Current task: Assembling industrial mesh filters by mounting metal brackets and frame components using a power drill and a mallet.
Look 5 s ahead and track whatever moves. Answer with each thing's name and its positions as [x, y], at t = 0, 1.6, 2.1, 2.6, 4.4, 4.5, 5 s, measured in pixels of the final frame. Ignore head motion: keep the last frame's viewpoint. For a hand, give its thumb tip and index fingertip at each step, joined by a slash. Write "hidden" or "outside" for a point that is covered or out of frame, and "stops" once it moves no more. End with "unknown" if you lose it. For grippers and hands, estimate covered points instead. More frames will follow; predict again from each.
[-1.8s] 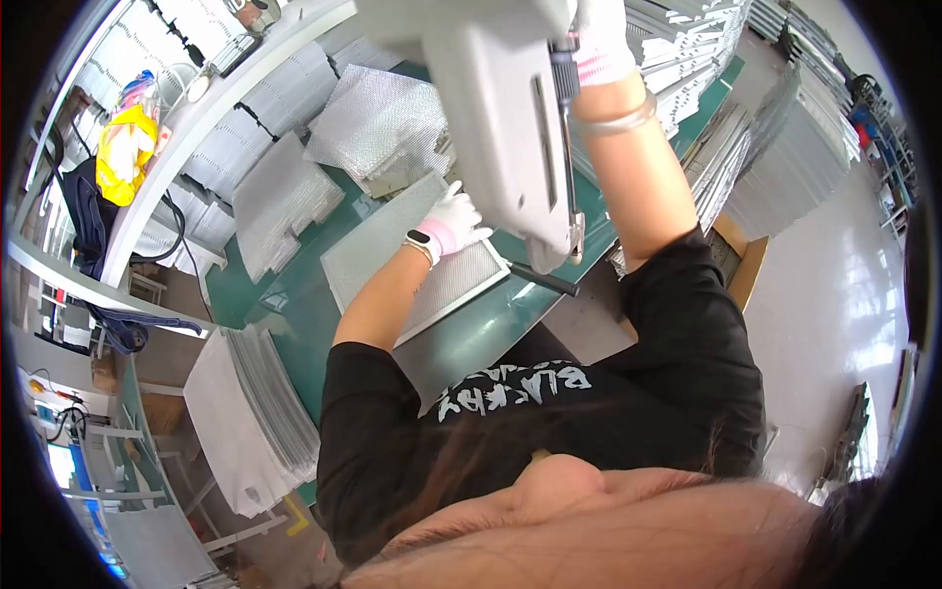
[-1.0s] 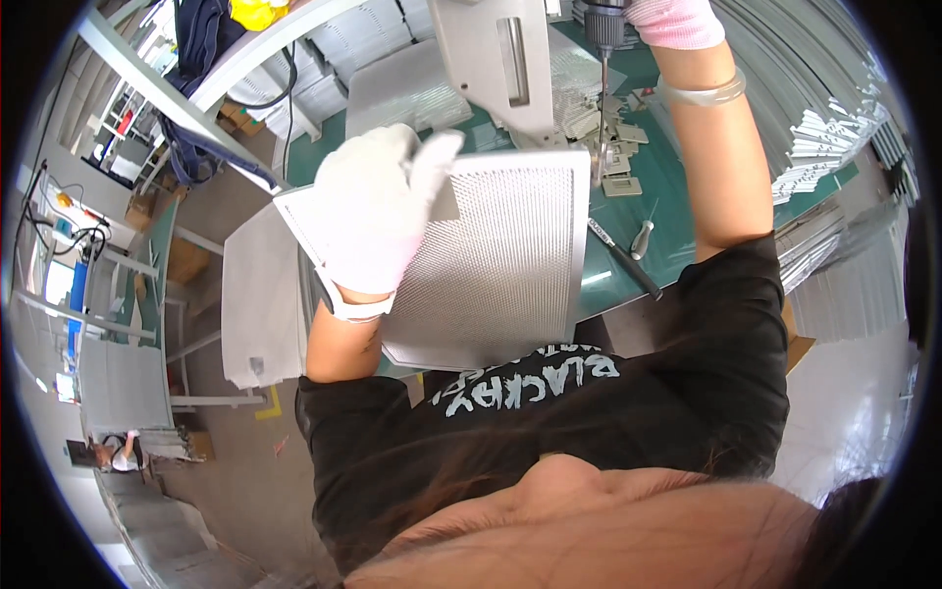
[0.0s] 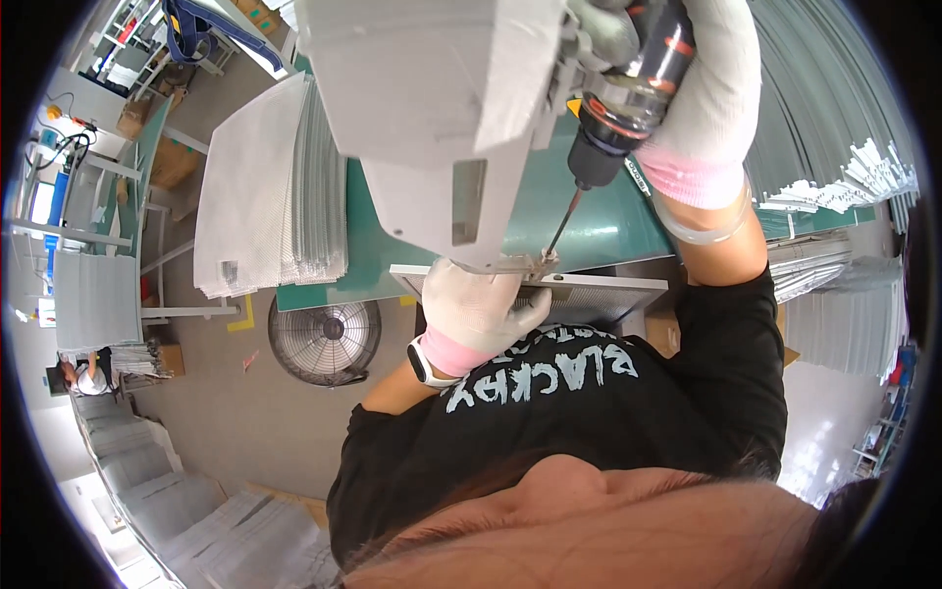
framed metal mesh filter: [552, 302] [513, 225] [496, 172] [496, 172] [501, 182] [498, 187] [489, 163]
orange power drill with screw feeder: [618, 103] [734, 19] hidden hidden hidden hidden hidden
mallet with black handle: [639, 177] [639, 177] [639, 177] [430, 92] [646, 229] [646, 225] [682, 140]
left hand: [540, 285]/[532, 264] [521, 136]/[496, 133] [433, 196]/[430, 176] [447, 285]/[439, 252] [439, 303]/[437, 255] [439, 309]/[438, 262] [434, 167]/[459, 137]

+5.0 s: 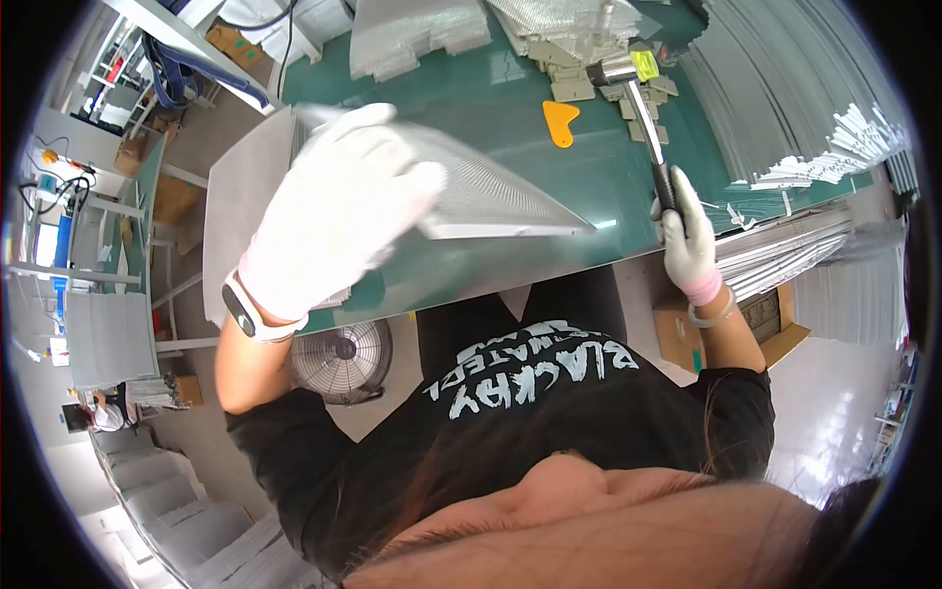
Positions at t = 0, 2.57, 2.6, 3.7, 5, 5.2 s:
framed metal mesh filter: [464, 184] [654, 133] [659, 138] hidden hidden hidden
mallet with black handle: [649, 135] hidden hidden [552, 155] stops
left hand: [406, 199]/[424, 168] [628, 342]/[633, 338] [622, 338]/[627, 331] [319, 178]/[262, 163] [388, 151]/[361, 104] [444, 149]/[439, 95]
right hand: [668, 216]/[668, 169] [757, 297]/[764, 236] [760, 299]/[767, 238] unknown

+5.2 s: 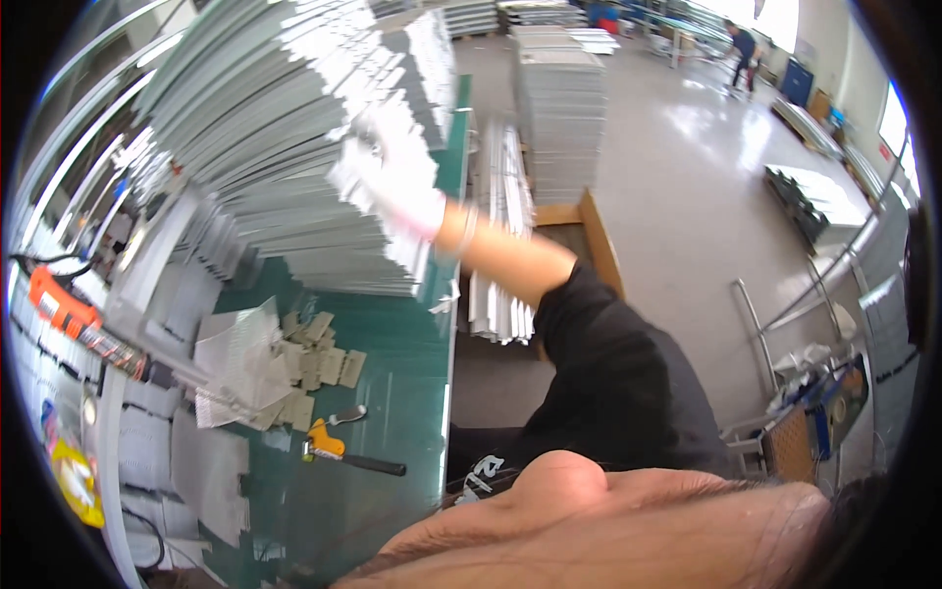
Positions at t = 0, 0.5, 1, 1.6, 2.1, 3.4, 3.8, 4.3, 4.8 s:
notched metal mesh sheet: hidden hidden hidden [199, 475] [201, 469] [332, 525] [330, 523] [334, 528] [337, 519]
left hand: [308, 532]/[265, 517] [353, 531]/[312, 507] [429, 542]/[408, 550] [385, 534]/[346, 538] [383, 534]/[345, 537] [388, 555]/[353, 571] [391, 553]/[359, 568] [390, 565]/[357, 576] [370, 570]/[338, 576]
right hand: [352, 156]/[347, 135] [423, 413]/[417, 408] [411, 467]/[391, 463] [251, 446]/[235, 430] [163, 408]/[151, 390] [380, 472]/[358, 465] [380, 472]/[359, 465] [371, 474]/[354, 470] [262, 322]/[263, 283]

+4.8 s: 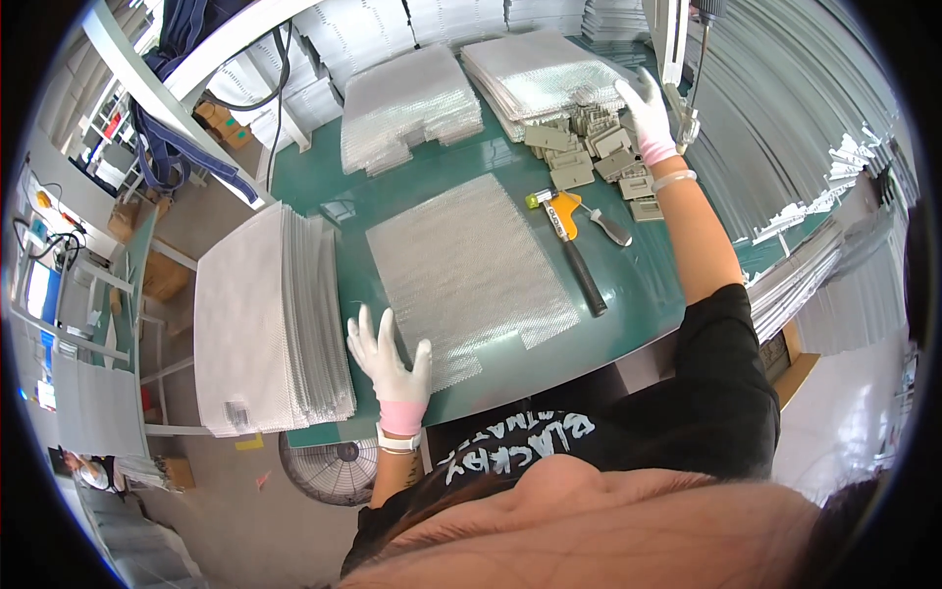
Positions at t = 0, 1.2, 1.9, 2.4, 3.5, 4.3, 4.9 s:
coarse notched metal mesh sheet: [545, 71] [454, 271] [476, 291] [477, 321] [477, 321] [477, 321] [506, 330]
beige latch bracket: [646, 209] [646, 209] [641, 205] [634, 234] [518, 408] [517, 409] [576, 411]
left hand: [422, 343]/[390, 313] [442, 335]/[395, 304] [450, 355]/[430, 312] [494, 440]/[507, 438] [508, 410]/[519, 421] [518, 454]/[514, 439] [571, 397]/[576, 357]
right hand: [610, 89]/[634, 71] [537, 294]/[542, 252] [630, 211]/[649, 185] [642, 257]/[645, 251] [533, 409]/[536, 420] [543, 402]/[528, 408] [588, 390]/[569, 394]

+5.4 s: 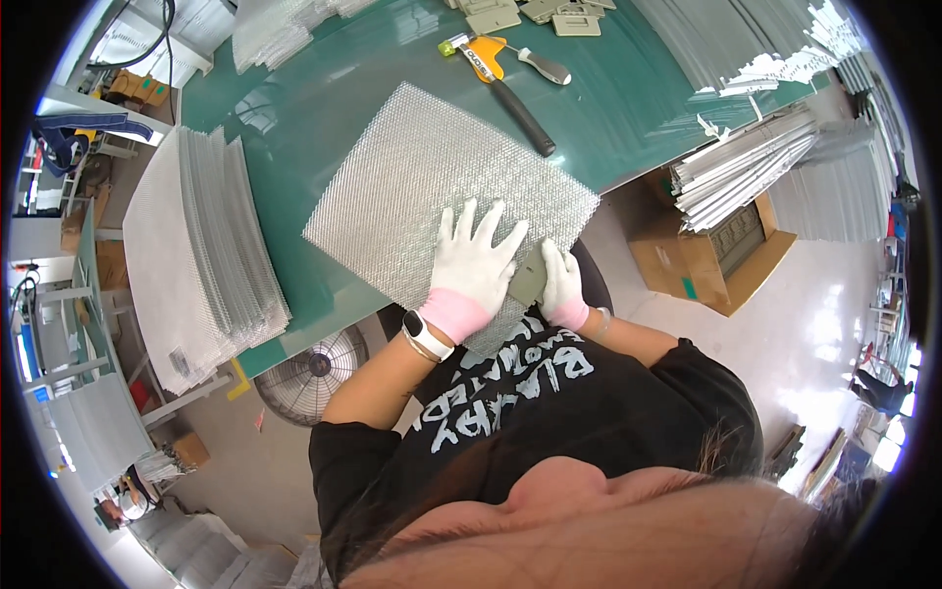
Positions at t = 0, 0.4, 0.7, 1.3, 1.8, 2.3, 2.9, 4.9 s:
coarse notched metal mesh sheet: [442, 199] [435, 202] [436, 202] [436, 202] [436, 200] [436, 201] [433, 182] [404, 156]
beige latch bracket: [528, 278] [517, 271] [518, 268] [515, 273] [515, 273] [517, 273] [486, 264] [439, 222]
left hand: [510, 261]/[523, 220] [499, 254]/[513, 219] [501, 252]/[514, 217] [507, 242]/[497, 211] [501, 248]/[495, 212] [505, 250]/[496, 213] [485, 221]/[482, 195] [326, 341]/[389, 334]
right hand: [537, 245]/[527, 254] [521, 237]/[510, 243] [533, 232]/[513, 241] [526, 252]/[505, 252] [522, 260]/[503, 259] [522, 258]/[504, 259] [473, 254]/[463, 271] [814, 183]/[797, 189]

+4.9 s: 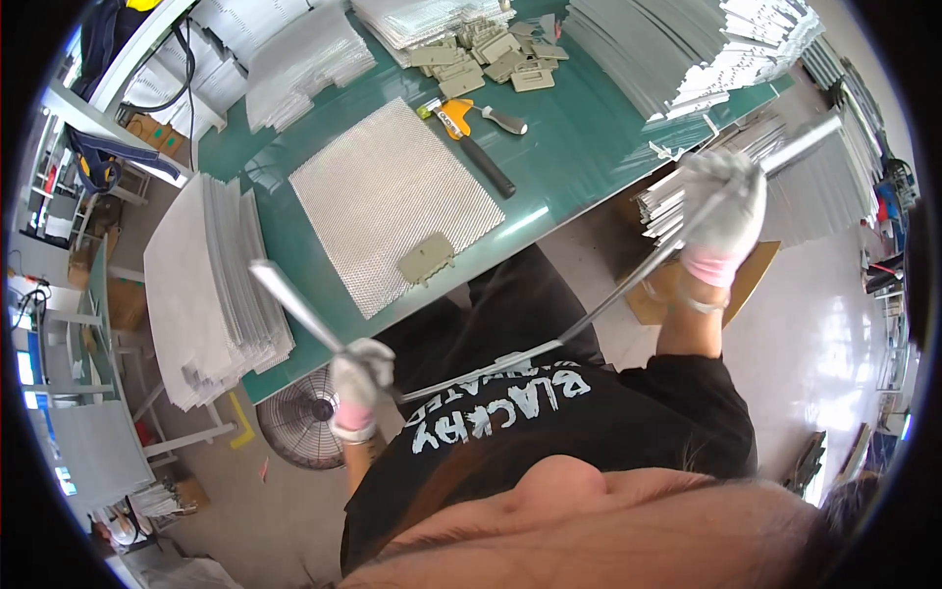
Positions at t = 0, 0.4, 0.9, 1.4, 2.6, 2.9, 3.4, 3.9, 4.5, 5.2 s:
coarse notched metal mesh sheet: [395, 203] [395, 203] [348, 204] [359, 170] [359, 140] [346, 147] [246, 49] [259, 34] [335, 132] [358, 164]
beige latch bracket: [427, 258] [427, 258] [371, 252] [374, 223] [411, 224] [405, 240] [333, 149] [343, 132] [392, 215] [402, 237]
bendable aluminum frame strip: [508, 364] [554, 308] [533, 315] [527, 306] [550, 289] [512, 369] [415, 311] [408, 253] stops
left hand: [325, 357]/[382, 359] [459, 340]/[448, 311] [415, 202]/[429, 192] [435, 183]/[443, 176] [327, 268]/[307, 251] [296, 303]/[277, 276] [201, 257]/[176, 239] [249, 210]/[235, 202] [267, 230]/[246, 197] [267, 223]/[252, 210]
right hand: [750, 167]/[733, 177] [483, 194]/[478, 199] [494, 258]/[482, 226] [496, 257]/[485, 221] [493, 173]/[484, 166] [504, 174]/[488, 155] [474, 51]/[466, 29] [462, 67]/[461, 56] [472, 89]/[456, 60] [479, 91]/[462, 69]

